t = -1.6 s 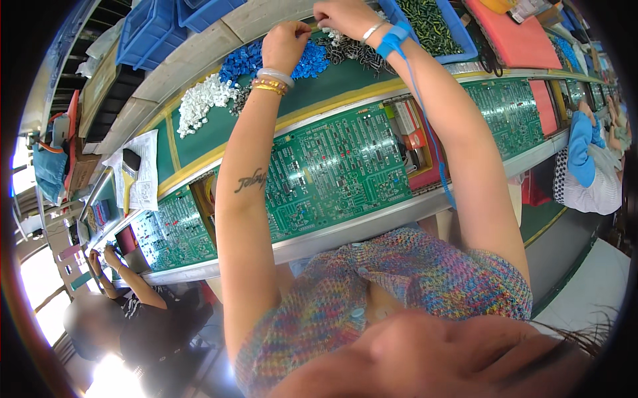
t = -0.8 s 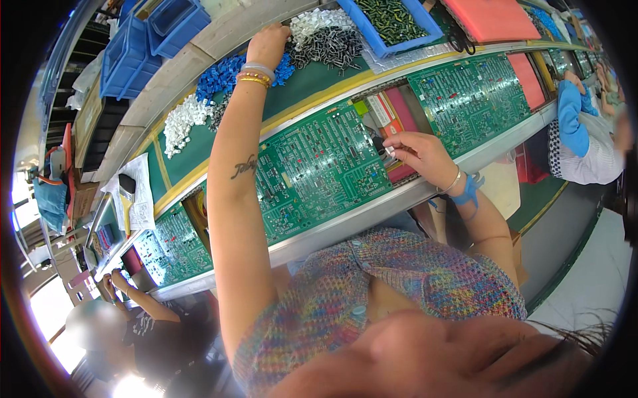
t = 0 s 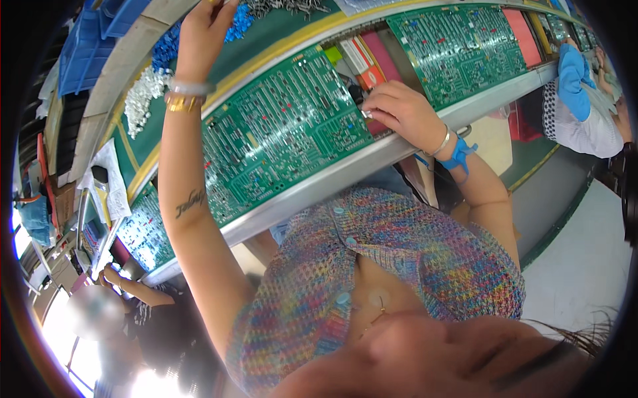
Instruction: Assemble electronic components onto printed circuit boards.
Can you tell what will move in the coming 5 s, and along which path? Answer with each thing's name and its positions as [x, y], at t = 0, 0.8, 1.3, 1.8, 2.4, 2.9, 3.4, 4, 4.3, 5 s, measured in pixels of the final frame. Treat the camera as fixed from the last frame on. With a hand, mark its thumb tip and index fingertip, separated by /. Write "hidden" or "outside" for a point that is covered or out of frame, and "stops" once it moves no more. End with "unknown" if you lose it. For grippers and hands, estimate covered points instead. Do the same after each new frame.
small white connector: hidden [249, 197] [260, 187] [272, 186] stops
small white connector: hidden hidden hidden hidden hidden [232, 142] [248, 128] [259, 122] stops
left hand: [232, 8]/[237, 5] [252, 187]/[252, 175] [265, 181]/[263, 172] [217, 169]/[214, 163] [162, 100]/[158, 97] [247, 135]/[246, 123] [260, 126]/[253, 120] [179, 115]/[172, 112] [152, 110]/[150, 108] [192, 173]/[189, 163]
right hand: [374, 116]/[370, 108] [366, 153]/[356, 143] [332, 204]/[324, 200] [330, 202]/[324, 197] [225, 63]/[222, 61] [222, 68]/[222, 66] [229, 63]/[229, 61] [275, 82]/[272, 81] [281, 96]/[279, 91] [281, 97]/[275, 92]

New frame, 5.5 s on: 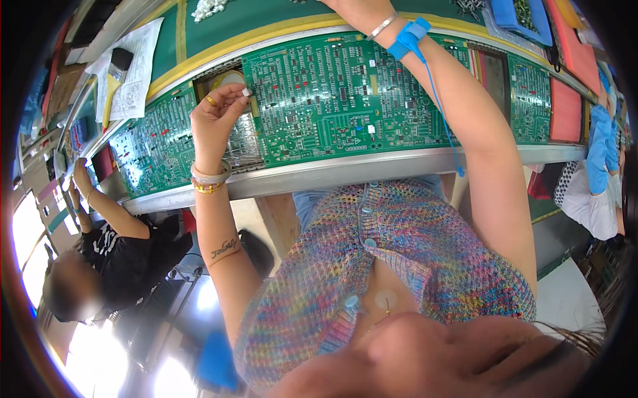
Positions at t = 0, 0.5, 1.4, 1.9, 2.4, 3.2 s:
left hand: [244, 98]/[244, 86] [250, 88]/[248, 79] [244, 79]/[230, 58] [249, 82]/[234, 58] [245, 66]/[238, 51] outside
right hand: outside [323, 2]/outside [281, 55]/[282, 53] [273, 59]/[278, 59] outside [405, 55]/[409, 49]

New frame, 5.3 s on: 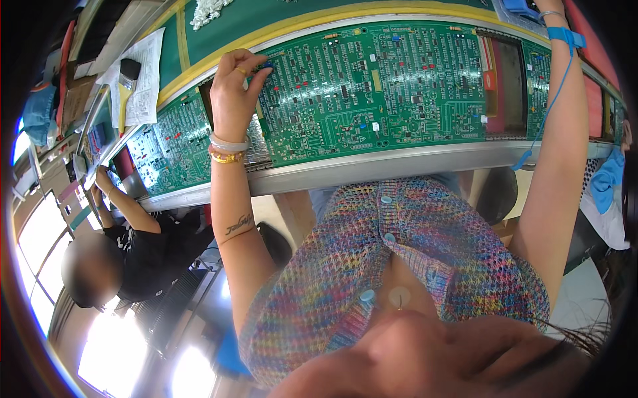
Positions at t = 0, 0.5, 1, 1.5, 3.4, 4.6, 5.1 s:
bunch of small green capacitors: hidden hidden [394, 118] [384, 120] [383, 109] [379, 165] [382, 160]
left hand: [267, 69]/[264, 58] [381, 79]/[409, 76] [393, 91]/[410, 90] [392, 91]/[410, 99] [403, 107]/[407, 104] [388, 137]/[406, 133] [400, 151]/[413, 139]

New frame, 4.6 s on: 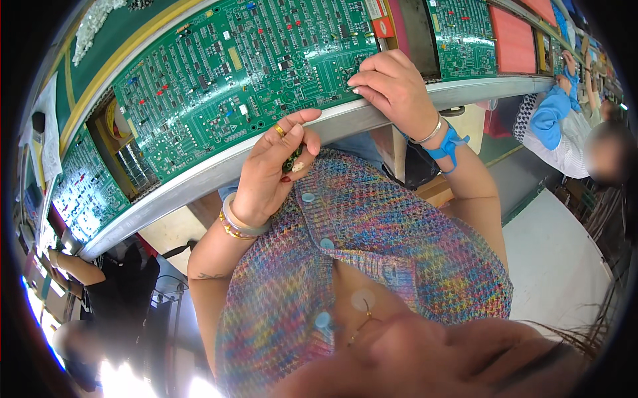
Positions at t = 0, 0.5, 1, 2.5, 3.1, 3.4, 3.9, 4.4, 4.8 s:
bunch of small green capacitors: [292, 159] [294, 152] [280, 140] hidden [209, 137] [208, 130] [220, 129] [224, 160] [246, 180]
left hand: [296, 123]/[319, 113] [314, 136]/[328, 118] [315, 139]/[312, 128] [229, 94]/[256, 93] [203, 104]/[226, 92] [200, 101]/[228, 89] [214, 96]/[238, 97] [217, 123]/[242, 148] [233, 153]/[252, 150]
right hand: [360, 91]/[358, 83] [362, 93]/[358, 84] [336, 133]/[330, 117] [260, 19]/[256, 12] [278, 72]/[273, 64] [274, 70]/[271, 61] [272, 70]/[270, 62] [246, 118]/[234, 109] [271, 113]/[266, 106]

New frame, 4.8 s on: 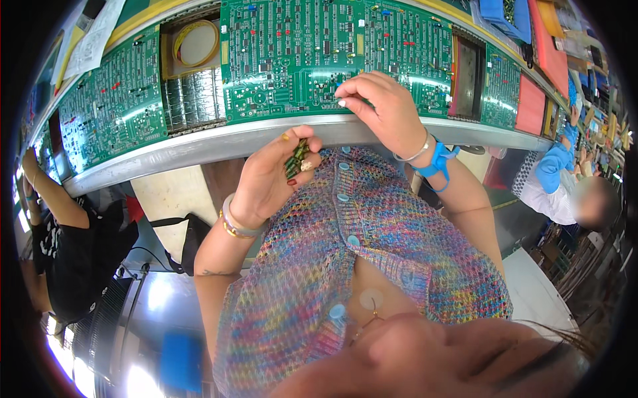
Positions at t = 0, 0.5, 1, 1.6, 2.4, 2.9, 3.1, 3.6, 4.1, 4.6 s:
green printed circuit board: [354, 55] [354, 55] [354, 55] [354, 55] [376, 71] [515, 101] stops
green printed circuit board: [112, 104] [112, 104] [112, 104] [112, 104] [112, 104] [112, 104] [112, 104] [107, 106] [166, 71] [314, 47]
left hand: [293, 129]/[313, 132] [291, 139]/[318, 140] [279, 131]/[307, 156] [248, 125]/[270, 124] [257, 152]/[250, 123] [283, 146]/[276, 148] [281, 139]/[272, 145] [86, 120]/[81, 113] [120, 142]/[107, 131] [295, 139]/[299, 97]
right hand: [341, 106]/[339, 98] [332, 104]/[329, 97] [323, 118]/[313, 107] [280, 34]/[281, 25] [269, 9]/[274, 1] [253, 142]/[233, 112] [261, 131]/[250, 102] [297, 116]/[292, 94] [421, 89]/[419, 78] [403, 117]/[402, 102]

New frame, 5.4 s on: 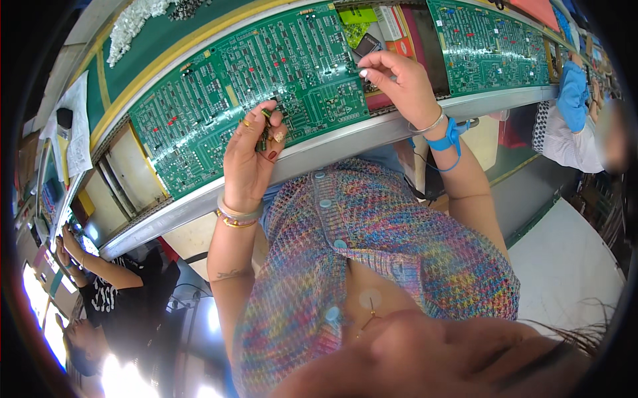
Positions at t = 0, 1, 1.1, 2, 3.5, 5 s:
bunch of small green capacitors: [266, 134] hidden hidden [298, 160] hidden hidden
left hand: [256, 116]/[272, 104] [271, 122]/[277, 111] [272, 123]/[278, 112] [320, 154]/[323, 144] [300, 152]/[317, 155] [249, 133]/[252, 129]
right hand: [365, 74]/[362, 66] [354, 64]/[364, 62] [354, 63]/[363, 61] [331, 158]/[333, 147] [336, 141]/[328, 127] [251, 42]/[252, 35]

